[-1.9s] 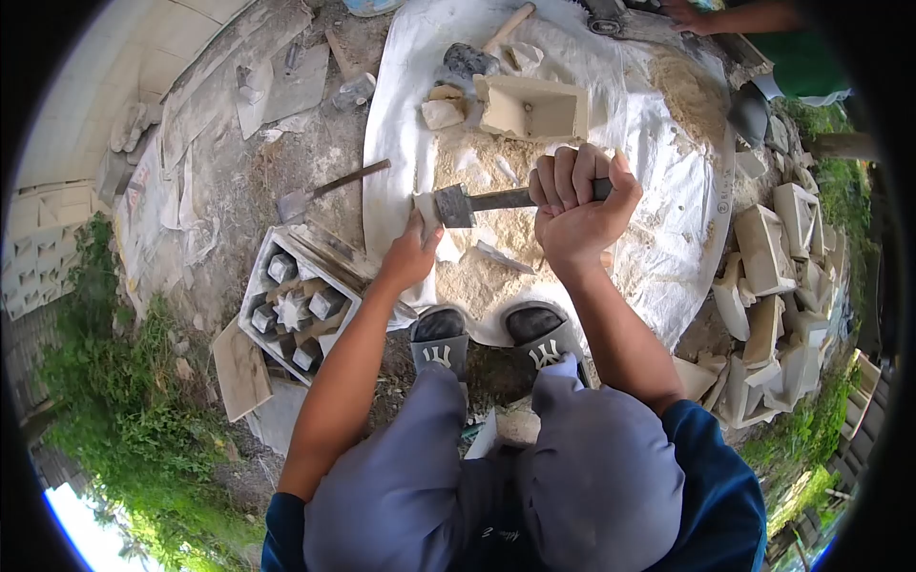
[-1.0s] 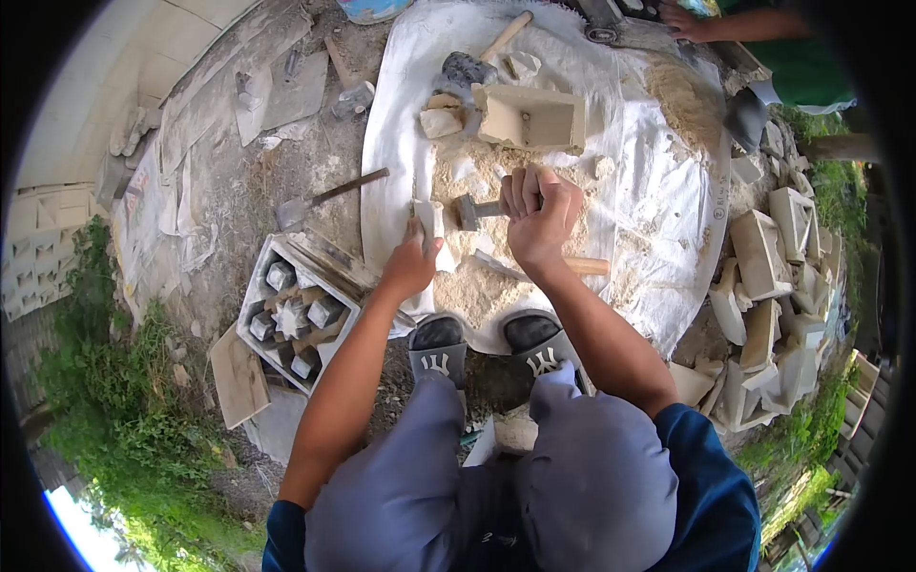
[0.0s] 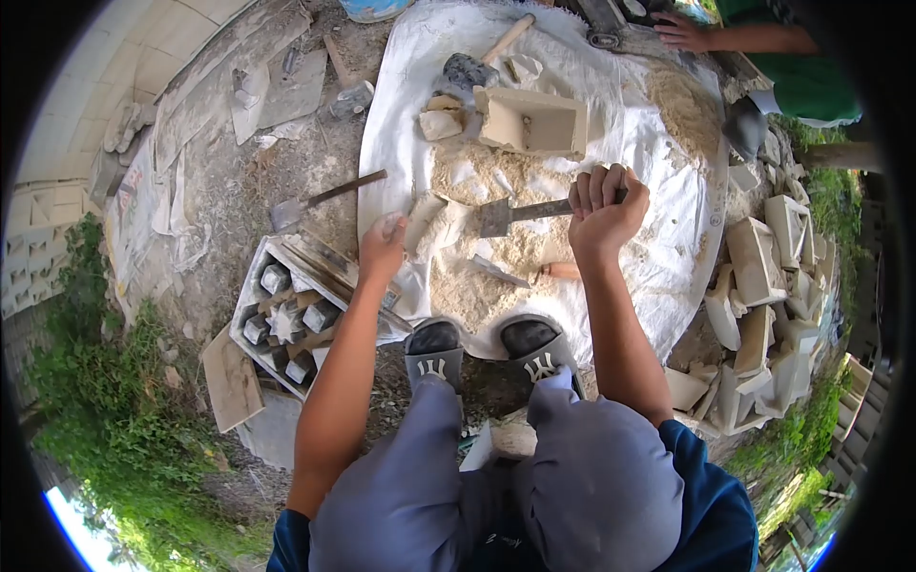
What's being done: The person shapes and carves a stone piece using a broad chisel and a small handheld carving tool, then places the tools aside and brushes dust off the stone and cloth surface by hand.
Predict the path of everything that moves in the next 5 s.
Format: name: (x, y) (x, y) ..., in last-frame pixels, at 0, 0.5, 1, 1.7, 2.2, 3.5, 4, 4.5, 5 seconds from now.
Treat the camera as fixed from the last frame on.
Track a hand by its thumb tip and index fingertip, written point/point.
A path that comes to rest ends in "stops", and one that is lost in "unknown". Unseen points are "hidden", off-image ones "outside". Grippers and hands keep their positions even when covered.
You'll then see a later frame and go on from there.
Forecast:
broad steel chisel: (544, 210) (566, 194) (528, 185) (446, 195) (447, 195) (477, 196) (479, 195) (471, 197) (470, 183)
small cream stone piece: (421, 226) (439, 221) (438, 218) stops
left hand: (408, 221)/(405, 220) (431, 241)/(415, 215) stops
right hand: (623, 174)/(614, 203) (686, 161)/(662, 201) (658, 121)/(628, 183) (484, 118)/(487, 180) (462, 121)/(479, 179) (529, 115)/(532, 177) (553, 102)/(550, 178) (506, 123)/(502, 177) (500, 95)/(496, 149)

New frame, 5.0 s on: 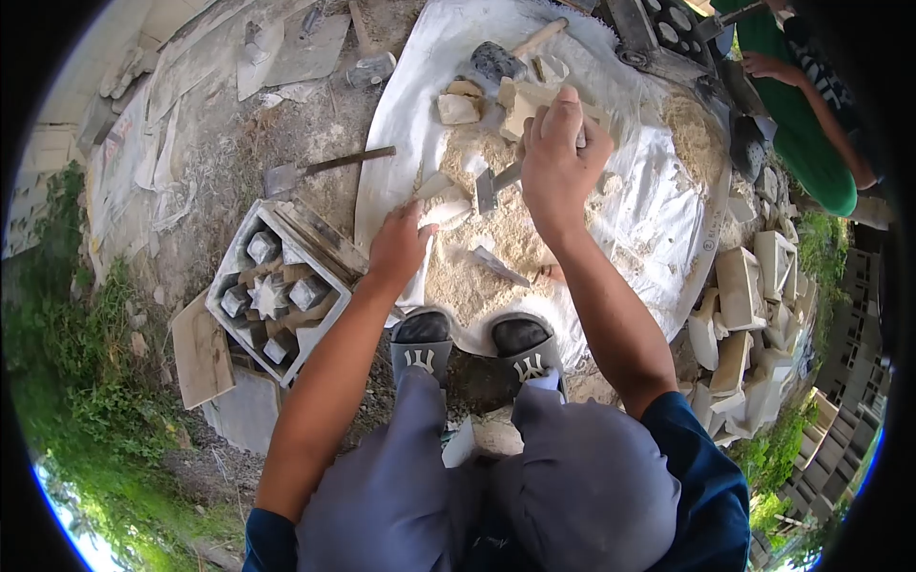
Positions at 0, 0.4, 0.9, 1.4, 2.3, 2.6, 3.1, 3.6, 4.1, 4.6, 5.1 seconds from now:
broad steel chisel: (515, 172) (526, 182) (572, 178) (545, 187) (586, 175) (586, 174) (588, 187) (573, 190) (557, 188) (539, 184) (533, 176)
right hand: (565, 90)/(548, 142) (576, 104)/(559, 162) (606, 115)/(604, 177) (554, 134)/(554, 178) (639, 117)/(622, 171) (611, 119)/(601, 167) (620, 140)/(606, 186) (586, 136)/(580, 181) (563, 137)/(561, 184) (539, 131)/(542, 173) (524, 118)/(531, 164)

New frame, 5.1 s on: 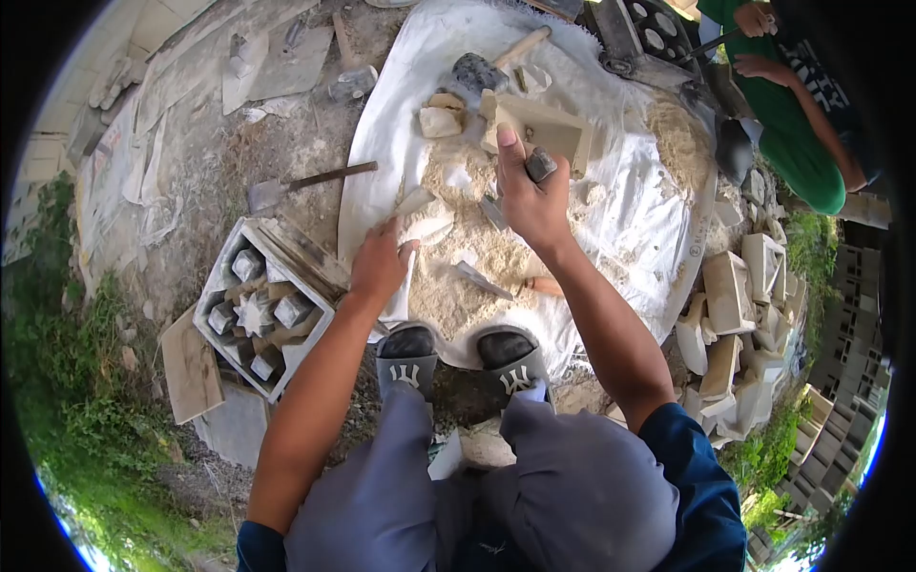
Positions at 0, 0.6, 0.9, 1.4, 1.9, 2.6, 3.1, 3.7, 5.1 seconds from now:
broad steel chisel: (511, 193) (491, 191) (493, 180) (499, 184) (490, 198) (463, 198) (459, 209) (458, 210) (444, 232)
small cream stone piece: (424, 217) (422, 218) (423, 218) (423, 216) (398, 213) stops
left hand: (415, 241)/(394, 216) (412, 242)/(393, 215) (413, 242)/(394, 218) (413, 241)/(393, 218) (394, 236)/(369, 220) stops
right hand: (501, 134)/(508, 181) (481, 128)/(487, 176) (484, 124)/(490, 172) (496, 125)/(501, 175) (480, 147)/(488, 191) (444, 148)/(461, 193) (426, 172)/(451, 207) (425, 169)/(452, 207) (419, 198)/(444, 235)

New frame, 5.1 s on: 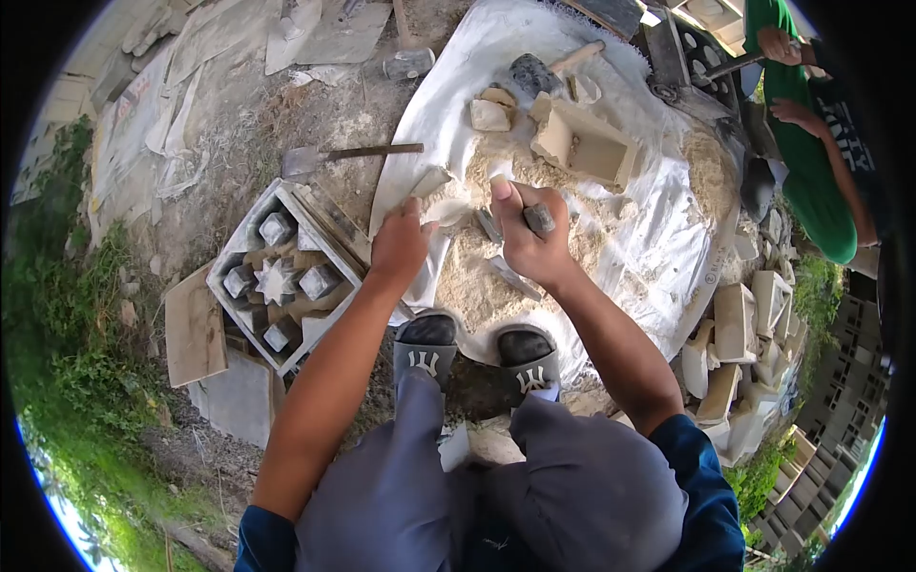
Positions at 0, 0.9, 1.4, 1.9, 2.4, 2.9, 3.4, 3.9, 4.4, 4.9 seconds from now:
broad steel chisel: (510, 223) (503, 231) (537, 240) (575, 236) (583, 233) (554, 261) (593, 268) (608, 260) (585, 232) (609, 227)
small cream stone piece: (439, 199) (441, 199) (442, 199) (443, 197) (443, 199) (445, 212) (476, 229) (501, 224) (484, 232) (483, 231)
left hand: (432, 225)/(415, 204) (432, 223)/(414, 203) (432, 224)/(414, 201) (434, 222)/(414, 200) (433, 226)/(413, 202) (436, 237)/(414, 211) (466, 252)/(444, 215) (491, 244)/(474, 210) (470, 256)/(459, 224) (482, 252)/(465, 222)
right hand: (492, 185)/(507, 225) (488, 201)/(508, 237) (526, 198)/(537, 242) (620, 191)/(600, 238) (601, 194)/(588, 233) (536, 227)/(542, 249) (581, 230)/(574, 257) (620, 224)/(603, 250) (580, 198)/(579, 229) (653, 184)/(635, 218)

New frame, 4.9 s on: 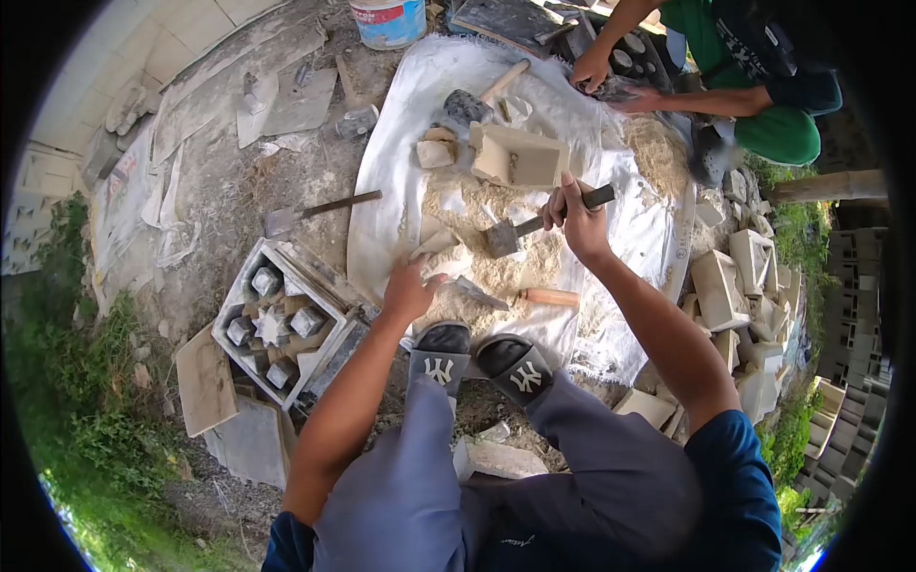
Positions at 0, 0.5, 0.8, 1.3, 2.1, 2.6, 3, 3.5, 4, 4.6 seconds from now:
small cream stone piece: (442, 256) (452, 236) (456, 244) (461, 248) (460, 255) (458, 265) stops
left hand: (444, 274)/(425, 251) (459, 266)/(458, 243) (459, 252)/(440, 216) (457, 251)/(461, 224) (466, 257)/(448, 233) (470, 270)/(437, 250) (469, 269)/(430, 253) (467, 272)/(430, 248) (462, 266)/(424, 249) (462, 265)/(426, 250)

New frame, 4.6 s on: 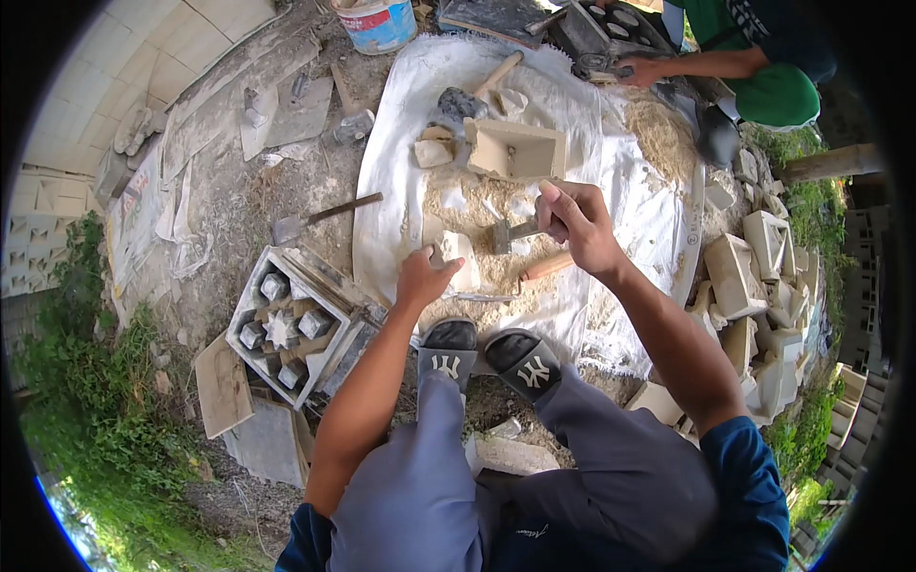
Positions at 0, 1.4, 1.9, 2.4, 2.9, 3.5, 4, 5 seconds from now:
broad steel chisel: (532, 227) (532, 229) (541, 229) (526, 233) (494, 241) (494, 253) (488, 257) (507, 244)
right hand: (545, 186)/(549, 229) (540, 189)/(548, 230) (570, 182)/(582, 229) (572, 155)/(584, 219) (523, 177)/(536, 229) (473, 221)/(504, 257) (467, 225)/(496, 260) (521, 176)/(521, 221)

